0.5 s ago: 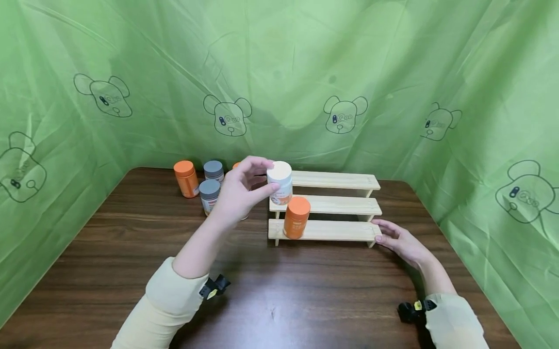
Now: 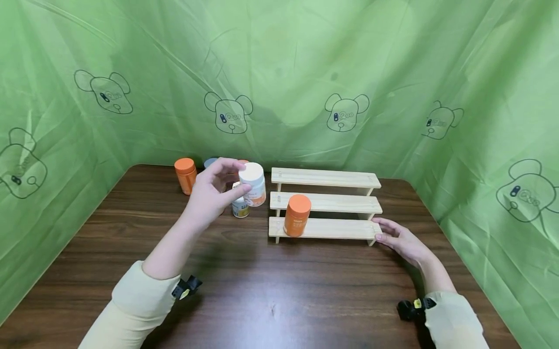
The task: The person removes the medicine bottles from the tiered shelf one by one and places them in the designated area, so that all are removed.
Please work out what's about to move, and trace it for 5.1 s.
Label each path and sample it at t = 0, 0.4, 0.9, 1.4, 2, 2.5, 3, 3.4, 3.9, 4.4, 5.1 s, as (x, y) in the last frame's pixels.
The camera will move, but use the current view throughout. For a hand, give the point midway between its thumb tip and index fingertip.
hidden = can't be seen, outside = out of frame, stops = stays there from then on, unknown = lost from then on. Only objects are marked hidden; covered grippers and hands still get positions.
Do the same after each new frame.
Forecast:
small white bottle with orange and blue label: (253, 184) (229, 188) (205, 186) (186, 182) (181, 189) (184, 195) stops
left hand: (244, 178) (220, 180) (194, 179) (175, 176) (171, 183) (174, 188) (173, 192) (174, 191) (174, 181) (189, 177) (216, 174)

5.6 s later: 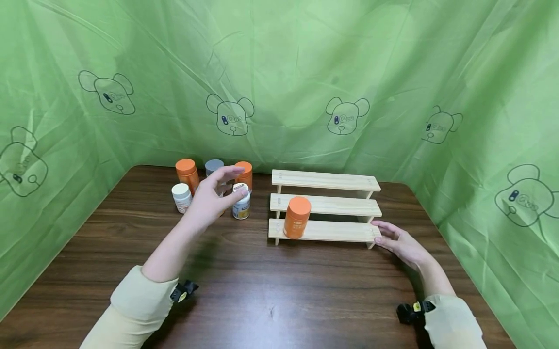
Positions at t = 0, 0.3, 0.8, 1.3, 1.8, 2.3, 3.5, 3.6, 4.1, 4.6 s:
orange bottle with orange cap: (298, 218) (298, 218) (298, 218) (298, 218) (298, 218) (297, 218) (282, 222) (280, 222) (264, 220) (249, 222)
left hand: (242, 179) (257, 184) (280, 192) (293, 196) (300, 204) (301, 209) (285, 211) (283, 211) (266, 212) (249, 212)

